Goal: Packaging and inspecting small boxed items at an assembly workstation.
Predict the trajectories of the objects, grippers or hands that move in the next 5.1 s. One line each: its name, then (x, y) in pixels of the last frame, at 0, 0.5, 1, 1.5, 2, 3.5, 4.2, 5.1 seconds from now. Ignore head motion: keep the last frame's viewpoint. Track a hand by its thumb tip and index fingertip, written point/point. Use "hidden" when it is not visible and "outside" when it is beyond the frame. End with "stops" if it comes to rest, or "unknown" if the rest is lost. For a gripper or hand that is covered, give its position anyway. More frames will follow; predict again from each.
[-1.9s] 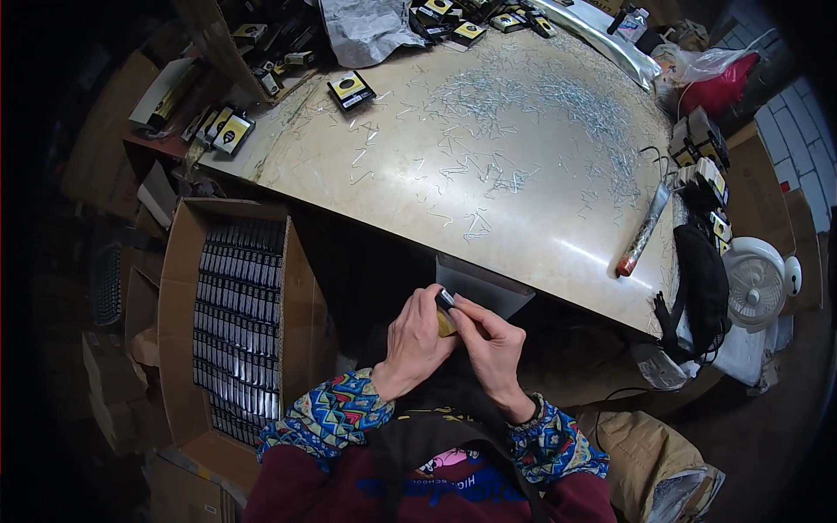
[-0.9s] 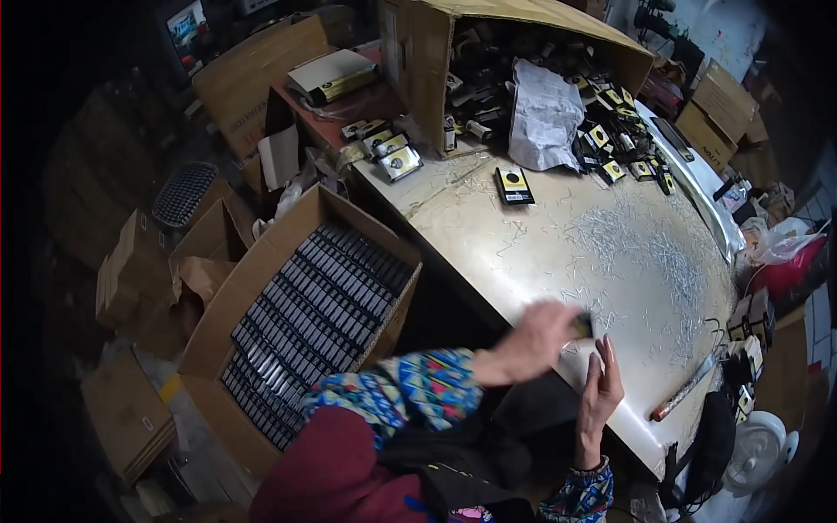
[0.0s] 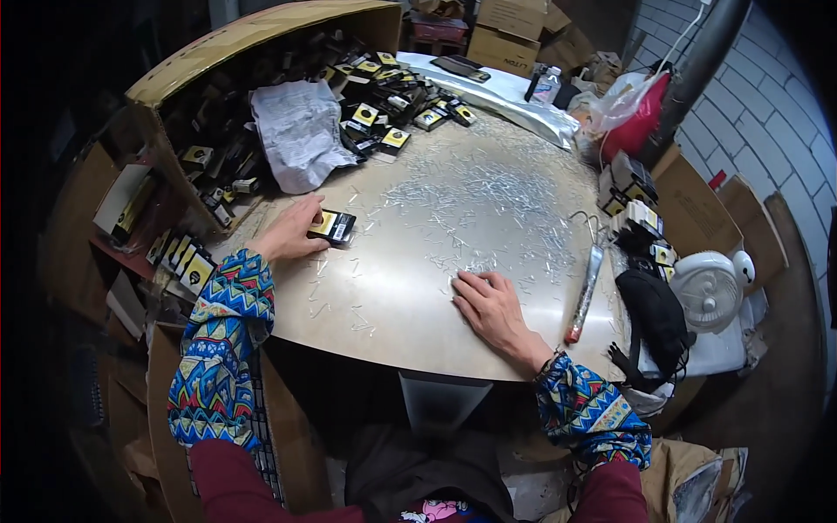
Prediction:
small black and yellow box: (330, 226) (352, 299) (414, 452) (425, 458) (418, 449) (412, 427) stops
left hand: (323, 244)/(322, 210) (337, 271)/(343, 261) (408, 437)/(410, 429) (424, 448)/(423, 433) (425, 456)/(406, 426) (428, 431)/(401, 388) (433, 429)/(396, 381) (431, 422)/(395, 380)
right hand: (458, 301)/(458, 280) (482, 292)/(487, 265) (423, 328)/(428, 303) (466, 401)/(444, 390) (429, 459)/(413, 444) (429, 419)/(422, 407) (435, 406)/(433, 390) (437, 413)/(437, 392)

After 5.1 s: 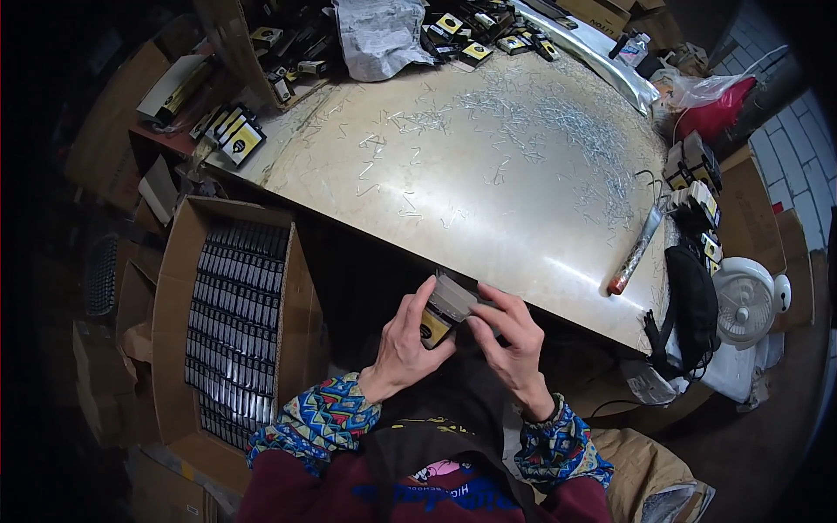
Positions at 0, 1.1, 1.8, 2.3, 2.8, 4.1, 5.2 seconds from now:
small black and yellow box: (439, 319) (458, 308) (239, 158) stops
small black and yellow box: hidden hidden hidden (340, 106) (386, 149) (425, 376) (431, 347)
left hand: (453, 336)/(431, 277) (470, 320)/(453, 275) (308, 112)/(308, 93) (318, 129)/(324, 109) (388, 162)/(378, 133) (426, 363)/(433, 359) (437, 370)/(428, 315)
right hand: (465, 325)/(471, 301) (487, 311)/(482, 295) (405, 172)/(404, 145) (509, 186)/(511, 162) (556, 212)/(563, 195) (460, 272)/(472, 242) (457, 345)/(456, 338)

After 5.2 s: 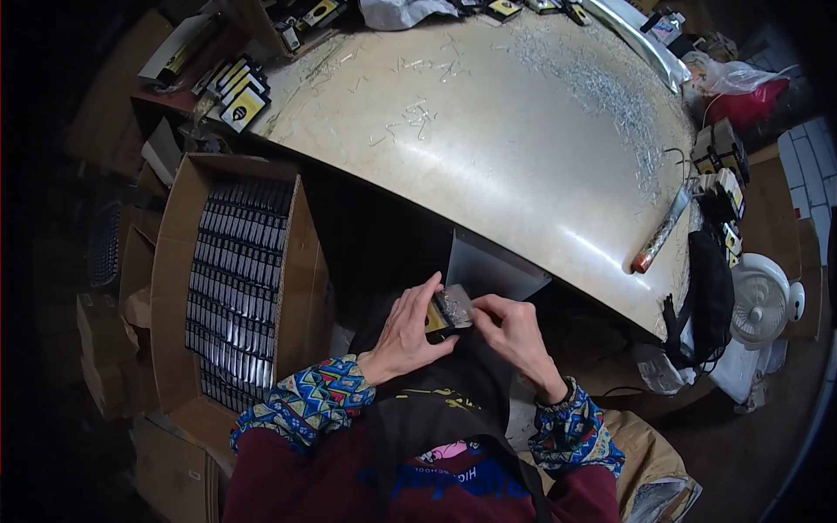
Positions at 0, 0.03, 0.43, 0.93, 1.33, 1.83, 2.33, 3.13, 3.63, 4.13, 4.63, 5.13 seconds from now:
small black and yellow box: (443, 314) (444, 311) (455, 295) (450, 284) (451, 283) (456, 292) (457, 287) (504, 194) (391, 142) (302, 111) (246, 97) (246, 97)
small black and yellow box: (320, 10) (320, 10) (320, 10) (320, 10) (320, 10) (320, 10) (320, 10) (320, 10) (320, 10) (336, 25) (428, 164) (413, 251)
left hand: (448, 339)/(443, 280) (448, 334)/(443, 275) (466, 311)/(452, 256) (464, 308)/(446, 244) (460, 305)/(445, 243) (472, 303)/(455, 253) (464, 293)/(450, 257) (494, 200)/(484, 164) (297, 72)/(294, 44) (325, 50)/(319, 23) (426, 157)/(430, 155) (413, 221)/(423, 223)
right hand: (472, 313)/(471, 306) (475, 309)/(475, 302) (463, 300)/(468, 276) (488, 294)/(488, 285) (481, 285)/(485, 258) (465, 297)/(468, 275) (469, 288)/(472, 269) (538, 216)/(540, 193) (564, 207)/(569, 185) (574, 126)/(581, 111) (582, 185)/(577, 159) (567, 193)/(576, 174)

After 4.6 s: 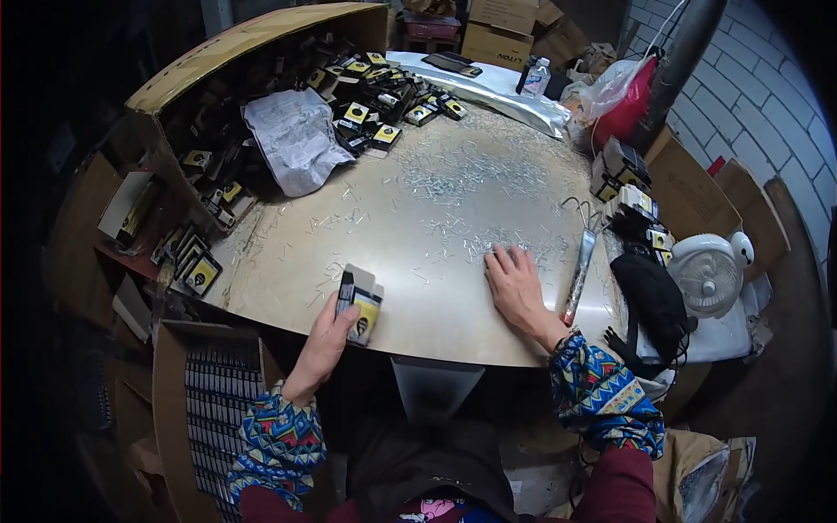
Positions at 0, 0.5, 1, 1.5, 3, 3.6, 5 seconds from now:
small black and yellow box: (358, 311) (367, 382) (404, 436) (425, 443) (413, 389) (407, 387) (404, 386)
left hand: (356, 305)/(361, 299) (362, 358)/(372, 355) (403, 420)/(404, 413) (423, 429)/(424, 418) (433, 407)/(401, 366) (427, 398)/(397, 364) (426, 395)/(387, 354)
right hand: (498, 274)/(486, 255) (487, 286)/(491, 266) (446, 307)/(456, 278) (445, 368)/(440, 344) (443, 380)/(439, 367) (430, 400)/(425, 367) (436, 384)/(432, 368)

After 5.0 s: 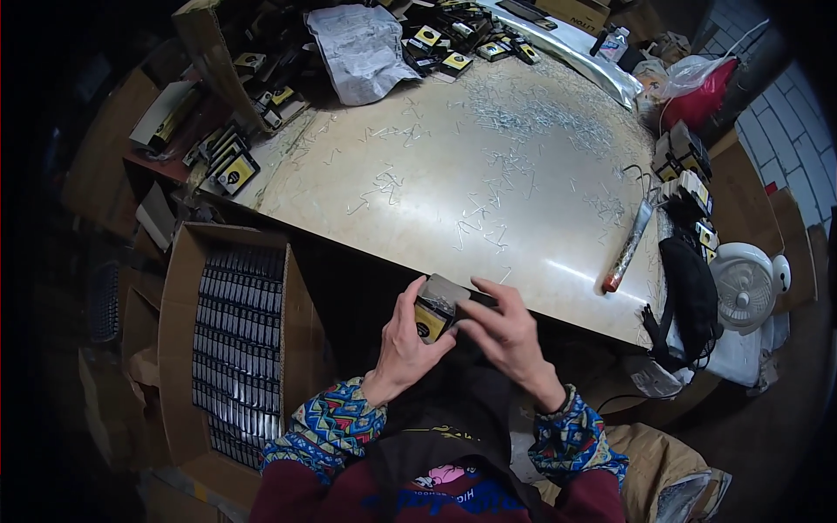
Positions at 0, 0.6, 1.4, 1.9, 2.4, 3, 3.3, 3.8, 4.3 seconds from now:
small black and yellow box: (434, 315) (439, 317) (470, 310) (360, 184) (307, 176) (253, 171) stops
small black and yellow box: (281, 97) (281, 97) (281, 97) (281, 97) (275, 104) (390, 181) (407, 191) (405, 364) (439, 384)
left hand: (453, 331)/(421, 279) (455, 332)/(427, 281) (475, 330)/(457, 268) (355, 200)/(353, 174) (269, 132)/(267, 130) (380, 201)/(382, 174) (409, 207)/(395, 161) (410, 349)/(412, 339) (441, 371)/(440, 359)
right hand: (467, 320)/(467, 301) (448, 326)/(446, 309) (498, 305)/(495, 286) (492, 253)/(493, 220) (486, 152)/(491, 132) (536, 221)/(540, 200) (553, 206)/(561, 187) (503, 202)/(509, 182) (464, 323)/(465, 288)

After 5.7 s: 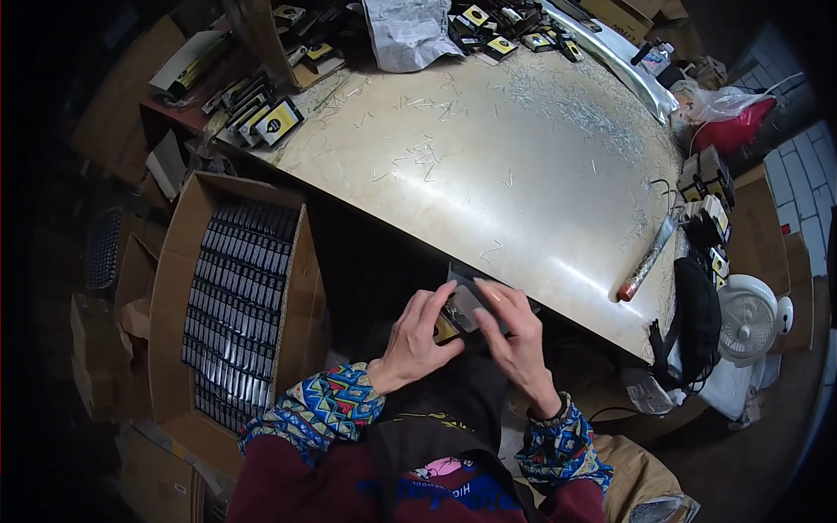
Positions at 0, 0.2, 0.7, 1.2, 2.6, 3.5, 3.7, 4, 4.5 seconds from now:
small black and yellow box: (451, 319) (446, 311) (461, 325) (462, 320) (455, 314) (453, 311) (450, 307) (459, 293) (458, 304)
left hand: (458, 340)/(447, 279) (461, 334)/(431, 268) (460, 345)/(448, 272) (467, 339)/(455, 287) (452, 329)/(443, 286) (456, 324)/(444, 284) (456, 316)/(440, 283) (462, 304)/(450, 276) (463, 320)/(450, 280)
right hand: (475, 309)/(477, 289) (460, 328)/(461, 305) (488, 280)/(468, 268) (464, 335)/(469, 312) (465, 309)/(462, 295) (462, 310)/(462, 298) (460, 313)/(458, 300) (461, 310)/(467, 291) (482, 294)/(471, 289)

